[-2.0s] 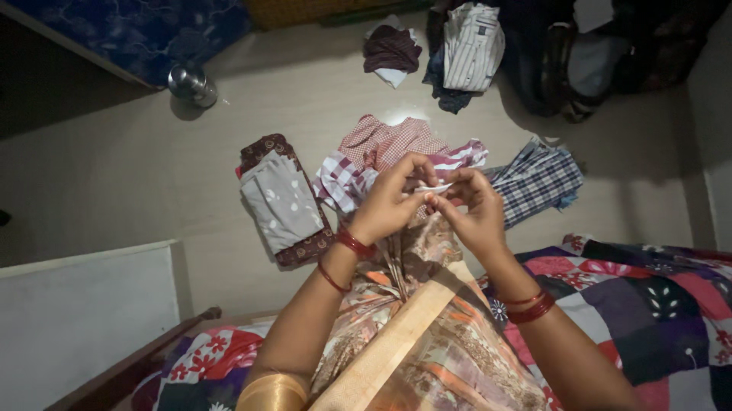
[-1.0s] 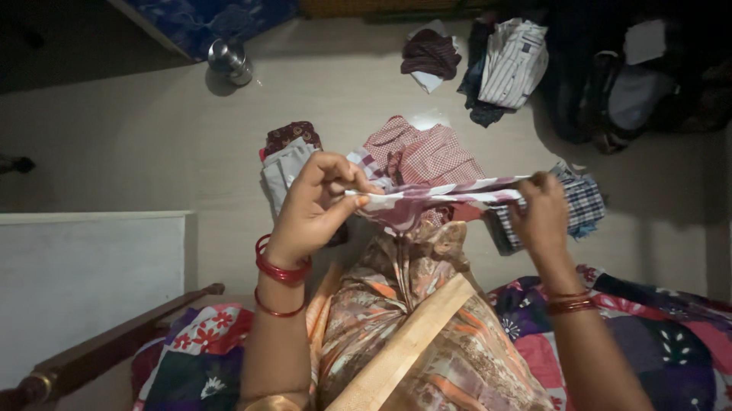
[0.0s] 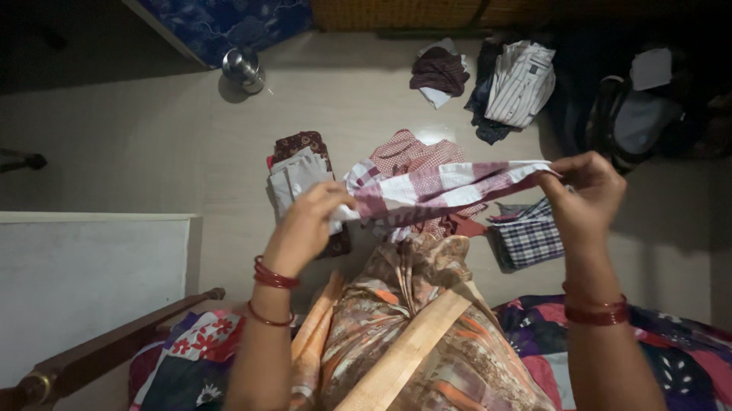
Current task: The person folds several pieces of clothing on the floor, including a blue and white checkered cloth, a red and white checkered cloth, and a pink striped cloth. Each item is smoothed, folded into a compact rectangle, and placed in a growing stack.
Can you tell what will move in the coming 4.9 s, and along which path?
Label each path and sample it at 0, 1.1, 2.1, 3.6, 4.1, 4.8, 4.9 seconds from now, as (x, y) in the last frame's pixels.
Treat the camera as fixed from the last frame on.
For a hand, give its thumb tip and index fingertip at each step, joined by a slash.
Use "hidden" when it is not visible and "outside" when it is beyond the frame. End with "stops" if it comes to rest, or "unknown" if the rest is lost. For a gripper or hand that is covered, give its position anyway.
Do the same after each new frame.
maroon and white large-check cloth: (440, 192) (401, 192) (446, 176) (473, 169) stops
left hand: (321, 216)/(354, 204) (414, 220)/(394, 177) (437, 212)/(431, 177) (396, 218)/(407, 211) (433, 225)/(428, 203) (389, 210)/(388, 190) (387, 209)/(390, 194)
right hand: (541, 170)/(553, 170) (422, 220)/(425, 216) (429, 218)/(427, 177) (522, 183)/(529, 178) (509, 190)/(519, 183) (506, 197)/(519, 190) (508, 197)/(521, 192)

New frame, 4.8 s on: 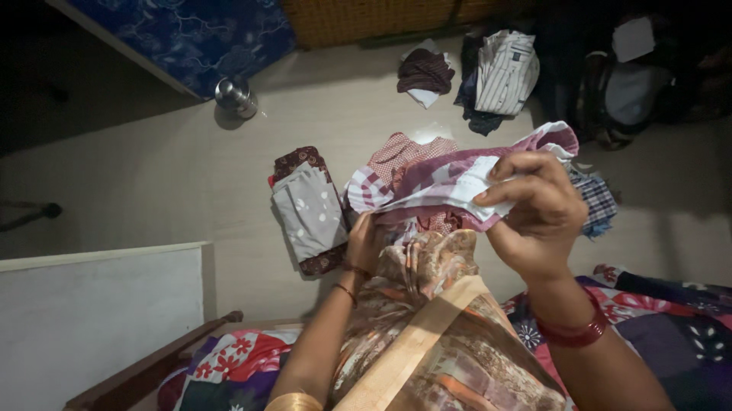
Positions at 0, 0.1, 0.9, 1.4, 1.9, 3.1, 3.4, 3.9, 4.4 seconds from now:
maroon and white large-check cloth: (448, 183) (449, 182) (540, 116) (560, 53) (537, 92) (423, 179) (412, 222) (416, 212) (428, 210)
left hand: (381, 228)/(376, 209) (379, 227)/(379, 212) (387, 160)/(389, 161) outside (366, 83)/(356, 75) (422, 219)/(428, 218) (408, 210)/(416, 204) (399, 202)/(398, 186) (408, 221)/(385, 184)
right hand: (474, 204)/(483, 196) (476, 203)/(485, 197) (617, 145)/(669, 129) (712, 170)/outside (682, 193)/outside (456, 197)/(447, 144) (456, 210)/(458, 208) (460, 208)/(467, 213) (475, 199)/(489, 200)

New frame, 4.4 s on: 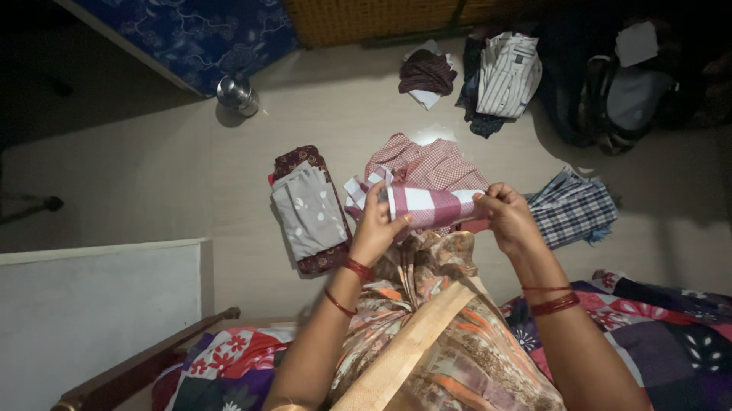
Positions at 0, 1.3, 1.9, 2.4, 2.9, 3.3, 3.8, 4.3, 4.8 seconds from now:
maroon and white large-check cloth: (429, 207) (431, 201) (503, 234) (525, 241) (541, 238) (501, 242) (477, 231) (489, 220) (520, 218)
left hand: (409, 218)/(386, 180) (443, 236)/(436, 202) (448, 264)/(452, 255) (444, 257)/(453, 243) (438, 251)/(438, 239) (420, 242)/(423, 224) (400, 230)/(399, 208) (404, 229)/(408, 214) (436, 243)/(429, 220)
right hand: (476, 196)/(491, 197) (486, 230)/(494, 207) (536, 262)/(541, 251) (568, 287)/(570, 272) (596, 289)/(605, 268) (531, 283)/(538, 279) (513, 236)/(524, 231) (513, 234)/(533, 207) (580, 228)/(600, 202)

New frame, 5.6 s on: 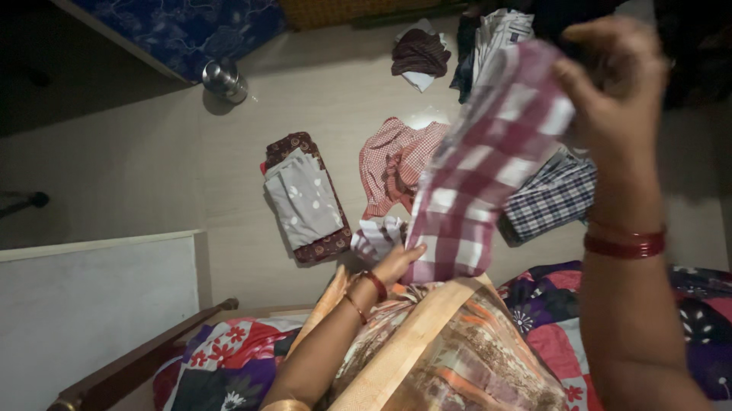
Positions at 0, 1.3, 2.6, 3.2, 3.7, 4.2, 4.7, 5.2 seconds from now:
maroon and white large-check cloth: (480, 171) (414, 208) (426, 213) (436, 227) (484, 228) (517, 243) (615, 204) (570, 214)
left hand: (427, 248)/(421, 254) (415, 246)/(414, 204) (429, 197)/(427, 189) (448, 194)/(448, 193) (519, 223)/(533, 201) (569, 216)/(585, 213) (690, 182)/(709, 183) (529, 235)/(558, 224)
right hand: (554, 67)/(570, 43) (447, 227)/(436, 211) (445, 214)/(444, 190) (463, 235)/(468, 221) (529, 240)/(535, 222) (585, 248)/(593, 229) (707, 233)/(722, 210) (566, 259)/(570, 246)

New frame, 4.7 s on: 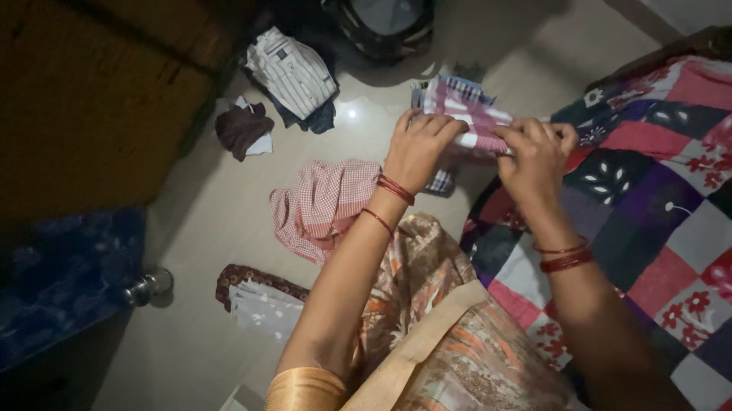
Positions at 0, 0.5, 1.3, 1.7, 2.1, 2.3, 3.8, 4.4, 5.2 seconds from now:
maroon and white large-check cloth: (471, 123) (461, 142) stops
pinkish-red fine gingham cloth: (323, 205) (323, 205) (323, 205) (323, 205) (323, 205) (323, 205) (344, 223) (323, 228) (316, 236)
left hand: (444, 143)/(459, 131) (416, 229)/(432, 198) (420, 240)/(426, 210) (406, 254)/(394, 231) (372, 277)/(360, 254) (361, 279)/(347, 259) (349, 268)/(335, 257) (343, 248)/(341, 242) (357, 259)/(351, 258)
right hand: (504, 156)/(495, 132) (461, 220)/(456, 205) (455, 230)/(447, 214) (435, 238)/(430, 226) (419, 262)/(408, 245) (403, 262)/(387, 248) (356, 255)/(351, 243) (361, 253)/(351, 244) (365, 259)/(356, 248)

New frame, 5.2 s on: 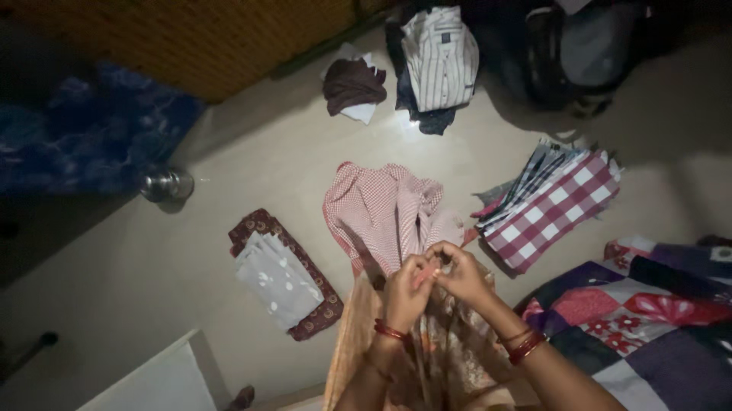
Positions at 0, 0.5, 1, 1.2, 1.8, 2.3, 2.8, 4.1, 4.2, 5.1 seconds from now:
pinkish-red fine gingham cloth: (389, 217) (388, 235) (431, 265) (449, 279) (414, 300) (434, 301) (414, 314) (421, 331) (425, 329) (427, 324)
left hand: (434, 271)/(427, 266) (416, 279)/(424, 266) (344, 240)/(344, 232) (362, 238)/(364, 234) (506, 344)/(496, 325) (448, 308)/(448, 290) (496, 347)/(506, 336) (473, 357)/(469, 339) (458, 348)/(463, 329) (463, 354)/(475, 332)
right hand: (432, 273)/(428, 255) (457, 279)/(452, 274) (559, 309)/(551, 311) (578, 296)/(570, 296) (496, 327)/(480, 301) (515, 323)/(509, 326) (490, 344)/(489, 311) (475, 355)/(465, 345) (484, 347)/(476, 337) (484, 341)/(477, 322)

